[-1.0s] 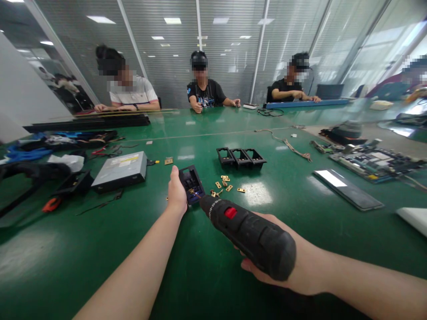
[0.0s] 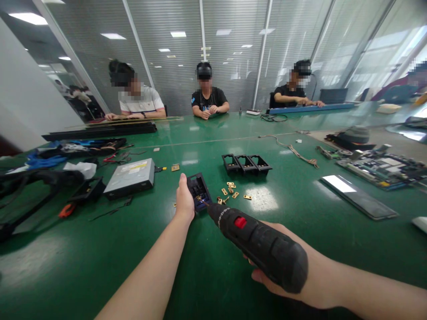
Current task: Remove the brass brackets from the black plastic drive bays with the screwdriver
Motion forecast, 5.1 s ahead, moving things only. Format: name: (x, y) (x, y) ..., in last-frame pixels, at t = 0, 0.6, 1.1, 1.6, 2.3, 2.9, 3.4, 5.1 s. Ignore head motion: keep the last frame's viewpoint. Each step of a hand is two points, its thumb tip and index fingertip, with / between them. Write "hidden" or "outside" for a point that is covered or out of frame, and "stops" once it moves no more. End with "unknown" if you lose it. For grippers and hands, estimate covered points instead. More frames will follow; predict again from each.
right hand: (253, 290)/(240, 260) (253, 290)/(238, 256) (262, 312)/(247, 270) (260, 314)/(241, 267) outside/(247, 279) (262, 301)/(262, 279) (274, 311)/(263, 278) (271, 307)/(275, 285)

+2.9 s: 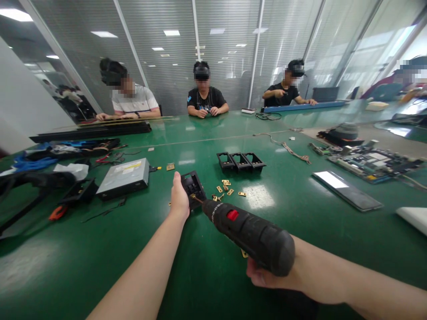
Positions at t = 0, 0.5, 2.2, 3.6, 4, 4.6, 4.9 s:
right hand: (253, 291)/(254, 271) (266, 300)/(255, 270) (262, 297)/(266, 275) (265, 300)/(260, 270) (262, 297)/(260, 271) (261, 297)/(261, 271) (263, 296)/(264, 273)

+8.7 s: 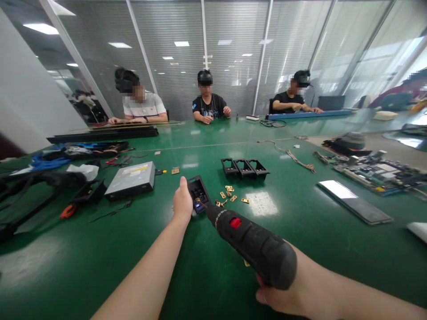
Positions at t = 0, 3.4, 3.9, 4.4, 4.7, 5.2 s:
black cordless screwdriver with red switch: (253, 245) (257, 236) stops
right hand: (262, 305)/(265, 281) (262, 295)/(265, 281) (262, 293)/(265, 280) (258, 301)/(259, 287) (262, 299)/(263, 285) (263, 297)/(266, 282)

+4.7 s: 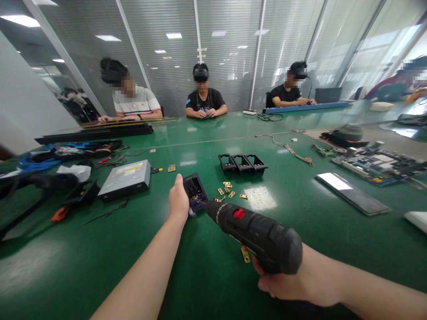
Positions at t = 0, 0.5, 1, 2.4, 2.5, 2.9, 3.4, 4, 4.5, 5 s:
left hand: (178, 174)/(189, 188) (178, 174)/(190, 187) (177, 174)/(188, 191) (185, 174)/(188, 190) (185, 174)/(188, 190) (184, 174)/(188, 190) (194, 176)/(193, 184) (196, 178)/(195, 182) (192, 183)/(193, 185) (191, 184)/(192, 187)
right hand: (263, 299)/(263, 284) (264, 296)/(266, 281) (262, 295)/(266, 282) (264, 297)/(255, 271) (262, 298)/(250, 270) (263, 298)/(261, 275) (264, 297)/(266, 277) (263, 295)/(264, 276) (264, 295)/(264, 279) (262, 296)/(263, 275)

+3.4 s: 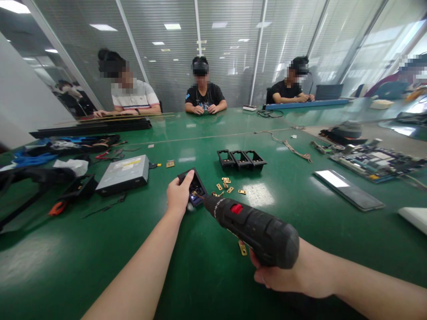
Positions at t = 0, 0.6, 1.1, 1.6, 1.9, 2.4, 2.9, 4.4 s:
left hand: (192, 172)/(192, 180) (195, 174)/(193, 177) (191, 178)/(191, 181) (189, 180)/(190, 182) stops

